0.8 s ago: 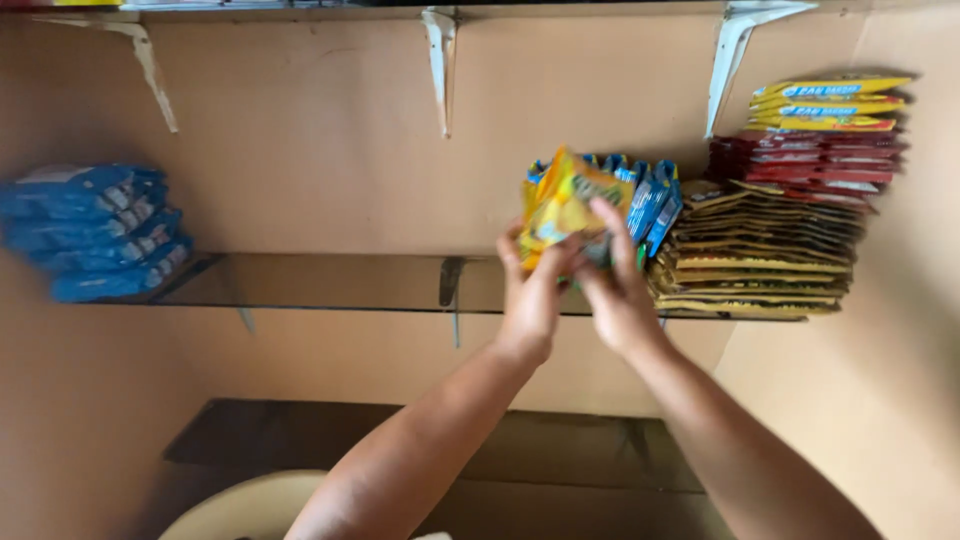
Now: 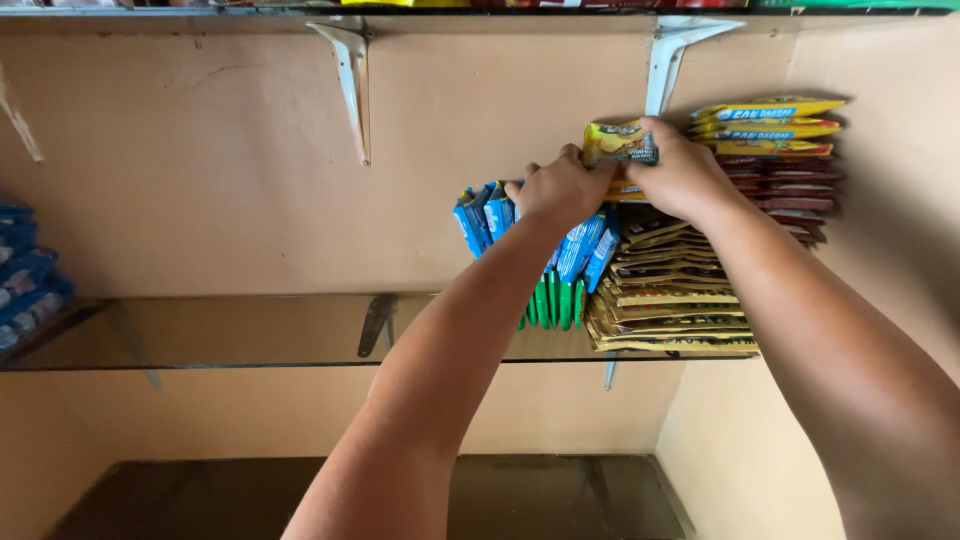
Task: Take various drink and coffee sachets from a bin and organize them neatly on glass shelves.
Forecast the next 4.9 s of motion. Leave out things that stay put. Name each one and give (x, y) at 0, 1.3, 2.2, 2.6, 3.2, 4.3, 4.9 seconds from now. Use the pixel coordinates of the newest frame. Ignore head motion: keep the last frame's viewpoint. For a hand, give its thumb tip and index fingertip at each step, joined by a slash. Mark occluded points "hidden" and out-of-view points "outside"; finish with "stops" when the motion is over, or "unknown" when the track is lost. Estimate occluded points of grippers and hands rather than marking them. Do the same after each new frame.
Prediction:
bunch of yellow drink sachets: (619, 156) (611, 174) hidden hidden hidden hidden hidden
left hand: (618, 164)/(576, 153) (607, 210)/(592, 190) outside outside outside outside outside
right hand: (630, 167)/(645, 117) (615, 217)/(616, 175) outside outside outside outside outside

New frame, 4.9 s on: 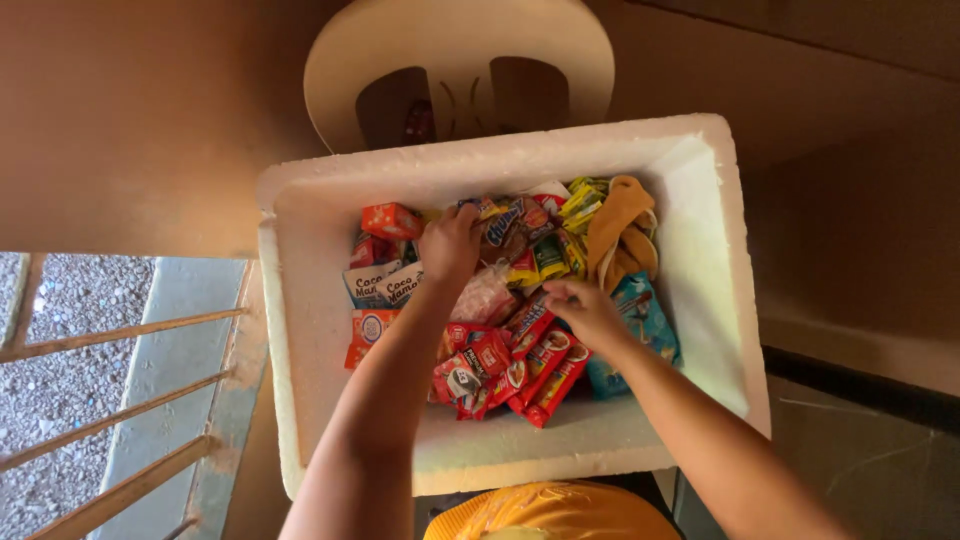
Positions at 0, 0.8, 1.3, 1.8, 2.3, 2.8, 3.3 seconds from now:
bunch of Tang and Nestea sachets: hidden (642, 270) (816, 306) (906, 310) outside hidden hidden
left hand: (482, 226)/(474, 215) (573, 292)/(583, 253) (698, 300)/(700, 303) (883, 419)/(934, 311) unknown
right hand: (547, 301)/(546, 288) (660, 276)/(641, 224) (846, 325)/(801, 253) (894, 311)/(890, 232) outside unknown

